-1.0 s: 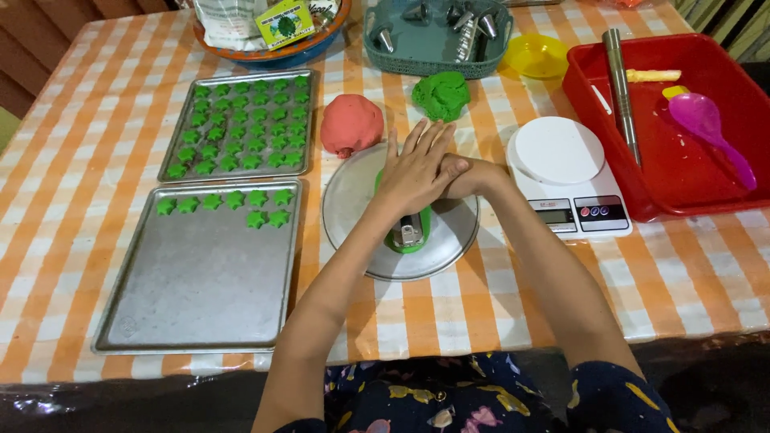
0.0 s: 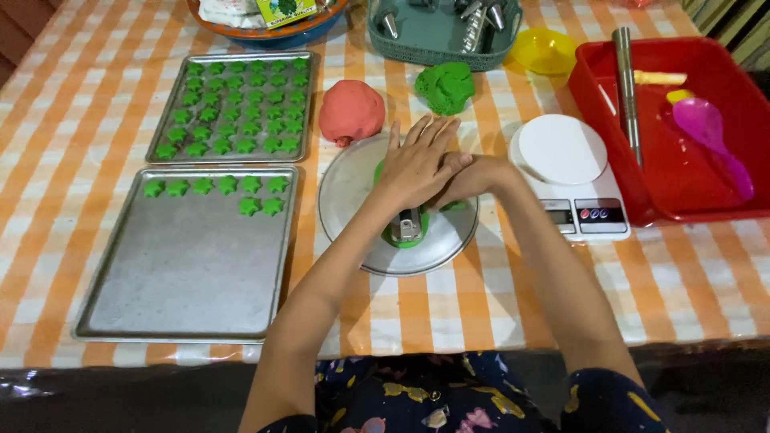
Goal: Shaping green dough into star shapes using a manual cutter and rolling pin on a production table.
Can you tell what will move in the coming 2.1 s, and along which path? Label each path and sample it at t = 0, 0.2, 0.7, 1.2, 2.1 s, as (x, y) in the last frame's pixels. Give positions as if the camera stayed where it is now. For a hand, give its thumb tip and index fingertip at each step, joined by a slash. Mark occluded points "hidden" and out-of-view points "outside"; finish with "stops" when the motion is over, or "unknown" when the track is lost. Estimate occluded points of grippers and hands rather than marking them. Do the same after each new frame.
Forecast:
right hand: (429, 204)/(426, 193) (424, 205)/(421, 189) (441, 185)/(444, 187) (433, 215)/(424, 192) (444, 216)/(438, 203)

